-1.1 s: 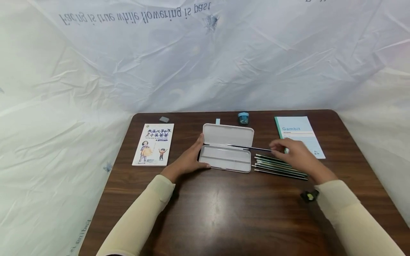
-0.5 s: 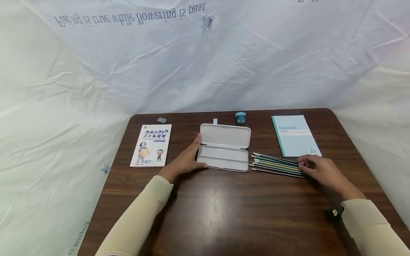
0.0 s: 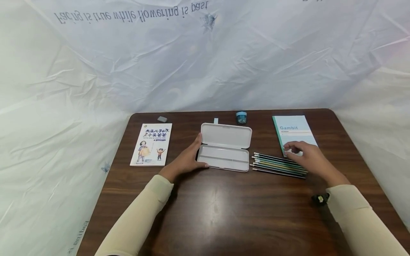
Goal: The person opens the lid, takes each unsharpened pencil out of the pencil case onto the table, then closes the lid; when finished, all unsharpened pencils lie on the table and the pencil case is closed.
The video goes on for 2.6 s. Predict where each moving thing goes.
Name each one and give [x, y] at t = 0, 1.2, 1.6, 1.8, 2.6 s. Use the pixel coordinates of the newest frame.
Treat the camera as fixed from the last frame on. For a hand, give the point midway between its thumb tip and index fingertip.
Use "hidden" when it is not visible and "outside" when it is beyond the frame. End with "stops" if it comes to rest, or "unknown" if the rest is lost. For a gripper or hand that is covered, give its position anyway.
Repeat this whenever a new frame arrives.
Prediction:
silver metal pencil case: [225, 149] [226, 152] [227, 154] [226, 157] [219, 156]
right hand: [286, 152] [246, 137] [239, 144] [234, 150] [225, 165]

